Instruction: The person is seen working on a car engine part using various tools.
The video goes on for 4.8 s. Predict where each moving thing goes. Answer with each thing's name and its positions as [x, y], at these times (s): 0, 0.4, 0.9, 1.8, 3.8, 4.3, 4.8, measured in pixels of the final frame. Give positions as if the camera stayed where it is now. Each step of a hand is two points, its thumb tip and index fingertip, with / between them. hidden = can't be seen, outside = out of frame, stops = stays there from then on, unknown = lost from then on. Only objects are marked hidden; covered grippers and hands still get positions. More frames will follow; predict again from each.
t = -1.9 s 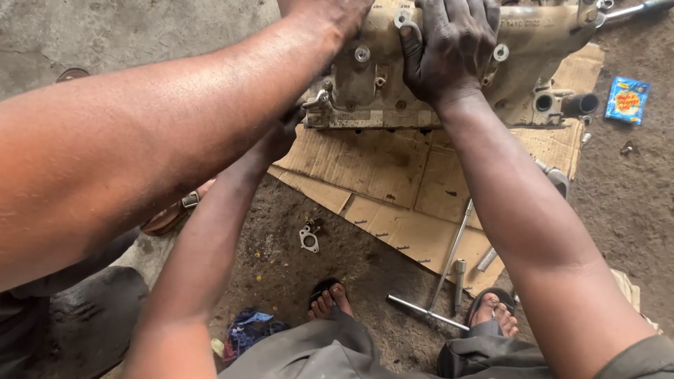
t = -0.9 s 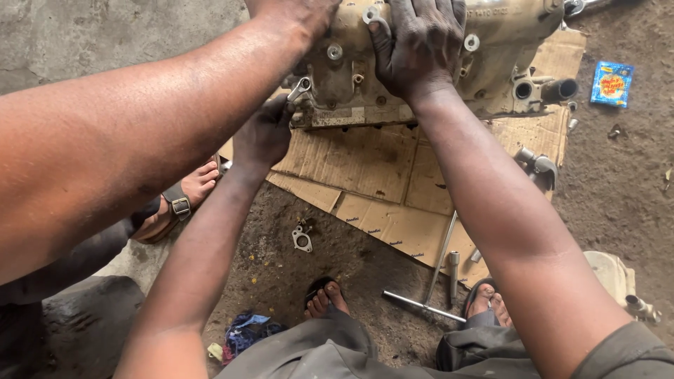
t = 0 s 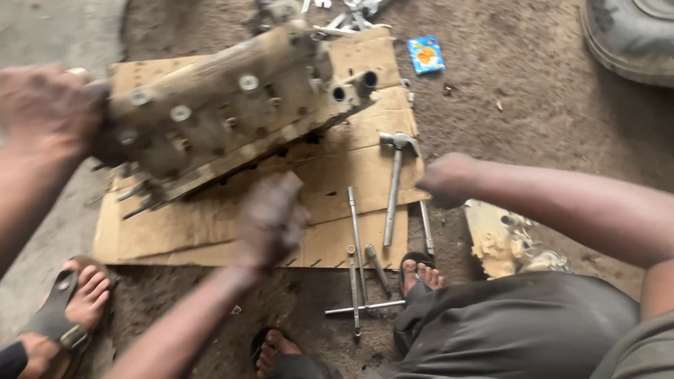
engine cylinder head with manifold: [226, 114] [245, 93] [271, 92] [267, 109] hidden [280, 95] [285, 64]
flattened cardboard sheet: [284, 179] [284, 179] [284, 179] [302, 172] [305, 136] stops
left hand: [304, 210]/[300, 178] [275, 49]/[226, 7] [288, 59]/[239, 29] [277, 84]/[233, 60] unknown
right hand: [431, 204]/[422, 191] [428, 145]/[421, 140] [378, 89]/[395, 68] [379, 75]/[382, 73] [355, 36]/[356, 28] unknown

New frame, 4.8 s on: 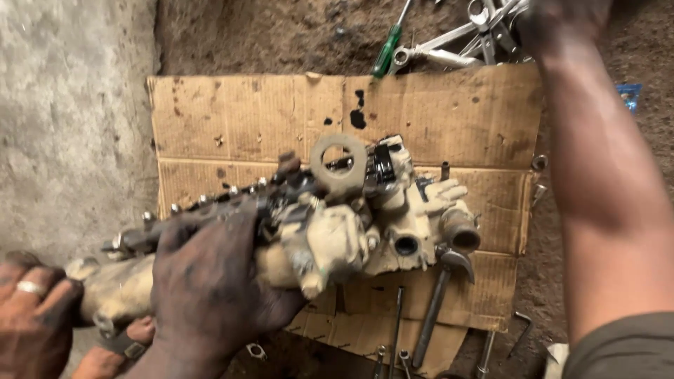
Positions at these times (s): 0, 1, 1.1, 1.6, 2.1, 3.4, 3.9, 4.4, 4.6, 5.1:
engine cylinder head with manifold: [295, 237] [242, 187] stops
open-ended wrench: hidden [274, 278] [257, 286] hidden hidden [150, 243] [153, 225] [155, 208] [156, 201] [134, 218]
steel claw hammer: [435, 300] [435, 300] [435, 300] [435, 300] [435, 300] [435, 300] [435, 300] [435, 300] [443, 206] [453, 244]
left hand: [309, 265]/[259, 204] [283, 288]/[313, 286] [255, 291]/[288, 290] [146, 236]/[146, 217] [158, 228]/[139, 205] [179, 246]/[129, 226] [181, 229]/[136, 223] [199, 208]/[170, 212] [188, 208]/[153, 209] [164, 230]/[118, 206]
right hand: [561, 14]/[551, 25] [308, 291]/[304, 299] [276, 303]/[272, 311] [301, 321]/[308, 323] [310, 323]/[318, 322] unknown

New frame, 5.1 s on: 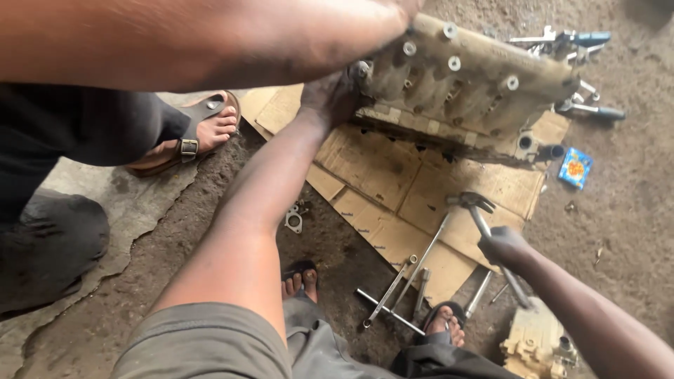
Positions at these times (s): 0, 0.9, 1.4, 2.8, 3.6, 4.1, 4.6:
open-ended wrench: [361, 71] hidden hidden [303, 40] stops
steel claw hammer: [491, 240] [295, 123] [295, 56] outside outside outside outside
left hand: [375, 96]/[358, 55] [345, 66]/[345, 40] [358, 76]/[348, 39] [370, 82]/[334, 46] stops
right hand: [481, 242]/[484, 249] [365, 155]/[361, 130] [311, 49]/[315, 35] outside outside outside outside

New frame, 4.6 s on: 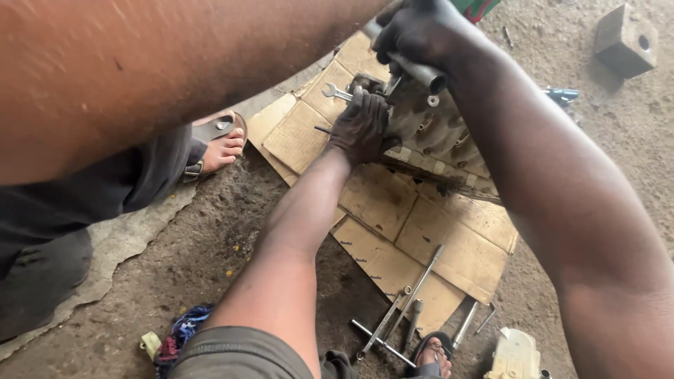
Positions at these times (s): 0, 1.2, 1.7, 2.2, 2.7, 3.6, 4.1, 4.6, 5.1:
open-ended wrench: [348, 97] hidden hidden hidden [384, 112] [374, 110] [383, 106] hidden hidden
steel claw hammer: [395, 55] [386, 277] [368, 295] [367, 292] [357, 282] [307, 249] [306, 38] stops
left hand: [402, 141]/[376, 104] [387, 145]/[379, 120] [378, 130]/[388, 133] [405, 149]/[412, 117] [392, 138]/[397, 108] [384, 131]/[385, 104] [389, 141]/[393, 107] [389, 140]/[391, 109] [382, 139]/[385, 109]
right hand: [377, 47]/[378, 34] [369, 293]/[379, 290] [358, 313]/[365, 305] [356, 310]/[362, 304] [348, 294]/[351, 288] [309, 258]/[311, 247] [502, 116]/[524, 103] [484, 128]/[510, 129] [480, 129]/[505, 129]

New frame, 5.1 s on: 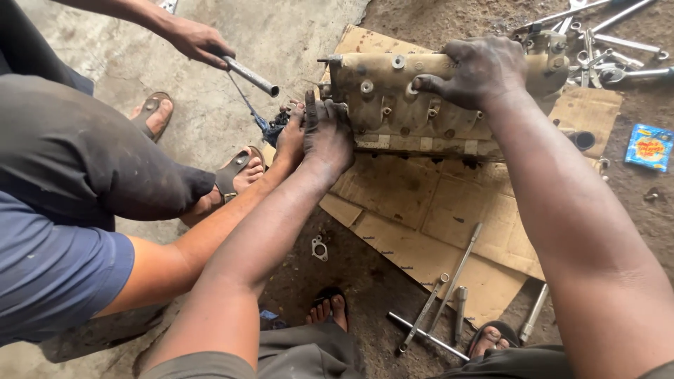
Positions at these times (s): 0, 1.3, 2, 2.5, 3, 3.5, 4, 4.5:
engine cylinder head with manifold: [442, 103] [450, 109] [448, 113] [430, 111] [434, 112] stops
left hand: [342, 133]/[335, 104] [397, 119]/[379, 56] [399, 126]/[375, 59] [422, 90]/[372, 52] [412, 80]/[372, 55] [414, 78]/[373, 49] [413, 75]/[373, 49] [416, 75]/[376, 55]
right hand: [419, 87]/[460, 74] [411, 91]/[444, 71] [410, 91]/[443, 72] [428, 82]/[450, 70] [435, 81]/[450, 76] [436, 74]/[450, 72] [437, 75]/[446, 69] [428, 97]/[442, 64]

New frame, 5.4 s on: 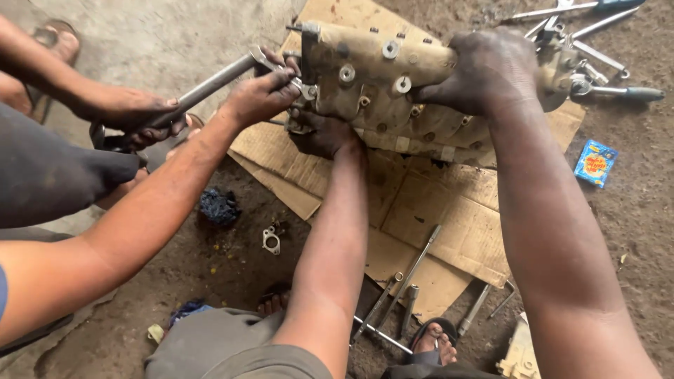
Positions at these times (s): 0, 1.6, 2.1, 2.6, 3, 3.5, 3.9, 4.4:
engine cylinder head with manifold: [430, 97] hidden [433, 76] [438, 91] [443, 104] [451, 99] [444, 104] [432, 94]
double-ended ring spanner: [376, 307] [395, 303] [381, 300] [370, 128] [291, 157] [216, 21] stops
right hand: [417, 100]/[460, 64] [400, 290]/[405, 288] [393, 296]/[391, 289] [377, 176]/[379, 146] [288, 182]/[287, 155] [495, 55]/[527, 54] [461, 82]/[517, 78] [449, 95]/[499, 64]

